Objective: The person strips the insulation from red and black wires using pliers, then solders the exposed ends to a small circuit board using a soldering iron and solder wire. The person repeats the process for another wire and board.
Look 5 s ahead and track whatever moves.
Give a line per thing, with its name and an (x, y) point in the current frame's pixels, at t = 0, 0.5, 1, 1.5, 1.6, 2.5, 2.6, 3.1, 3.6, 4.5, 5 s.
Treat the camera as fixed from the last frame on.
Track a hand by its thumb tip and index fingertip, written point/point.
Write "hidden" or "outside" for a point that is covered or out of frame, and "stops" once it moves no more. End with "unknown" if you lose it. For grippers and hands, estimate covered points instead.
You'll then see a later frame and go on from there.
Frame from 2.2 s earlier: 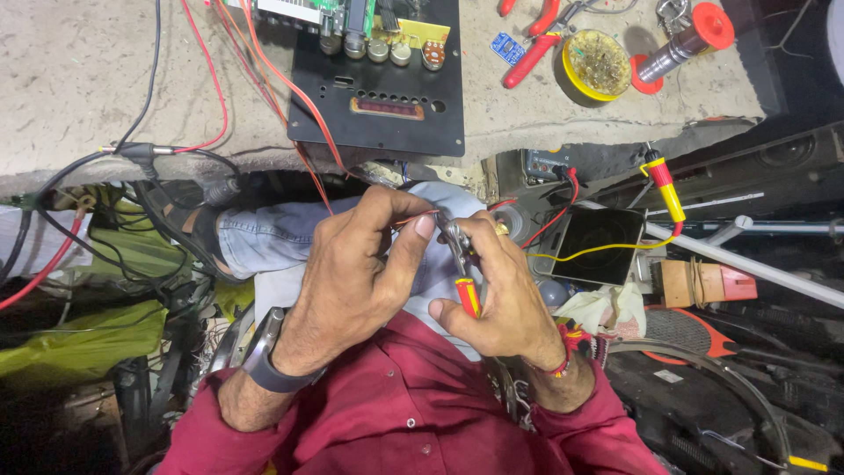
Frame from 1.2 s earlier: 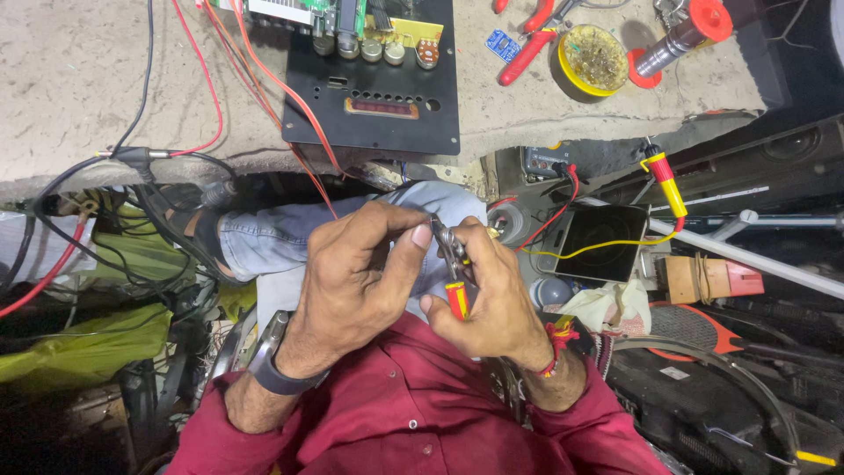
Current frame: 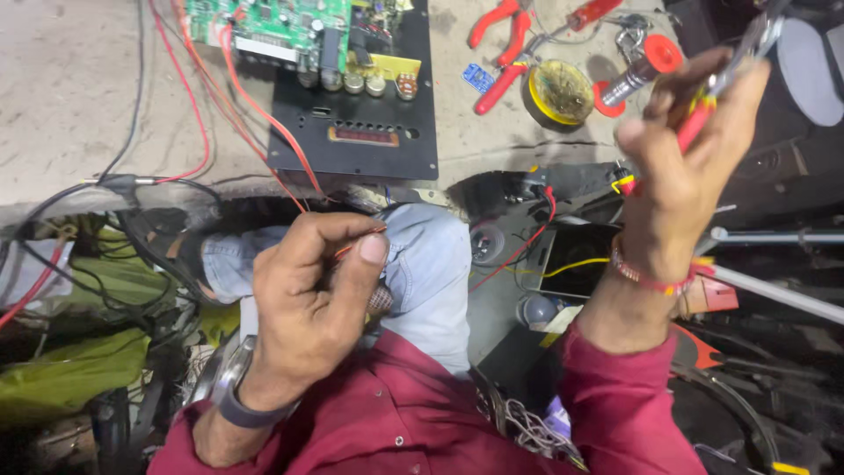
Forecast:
red and yellow handled pliers: (712, 95) (603, 45) (518, 6) stops
round yellow flux tin: (561, 94) (561, 94) (561, 94) (564, 91) (588, 112) (453, 240) (451, 240) (451, 241) (440, 252) (425, 265) (416, 259)
thin red and black wire pair: (343, 251) (363, 212) (384, 232) (407, 231) (409, 231) (298, 239) (298, 241) (283, 239) (280, 235) (270, 226) (269, 225)
left hand: (369, 251)/(367, 238) (353, 228)/(368, 212) (382, 243)/(370, 231) (403, 244)/(406, 227) (404, 242)/(407, 226) (405, 238)/(398, 226) (405, 236)/(399, 226) (400, 246)/(387, 247) (394, 243)/(381, 249) (379, 263)/(360, 273) (376, 260)/(363, 272)
right hand: (644, 145)/(685, 107) outside unknown

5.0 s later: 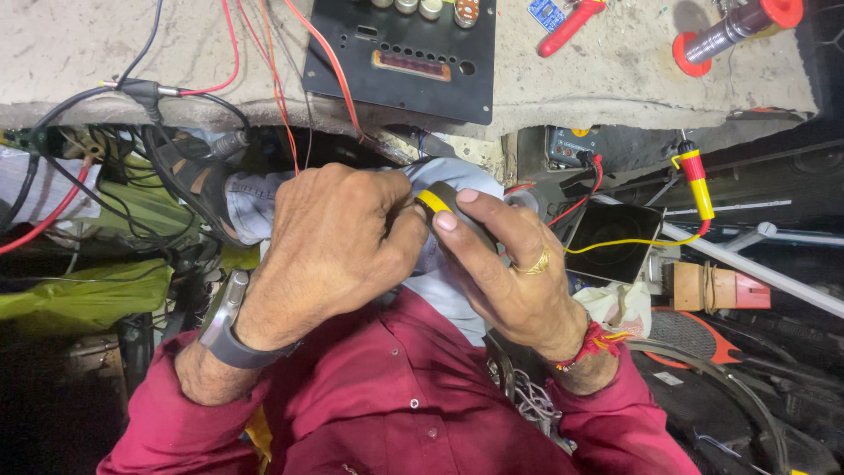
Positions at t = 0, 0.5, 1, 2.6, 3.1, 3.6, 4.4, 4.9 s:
round yellow flux tin: (451, 218) (496, 196) (635, 105) (644, 52) stops
red and yellow soldering iron: (694, 173) (694, 173) (694, 173) (729, 244) (731, 242) (738, 237) (592, 284) (587, 277)
thin red and black wire pair: (299, 161) (309, 166) (422, 211) hidden hidden (355, 213) (409, 165) (423, 162)
left hand: (410, 212)/(394, 224) (428, 230)/(413, 232) (416, 222)/(408, 216) unknown
right hand: (453, 250)/(440, 223) (460, 229)/(525, 158) (576, 123)/(694, 82) (757, 249)/(754, 238) (760, 244)/(756, 235) (771, 242)/(754, 233) (593, 306)/(634, 278) (582, 298)/(622, 272)

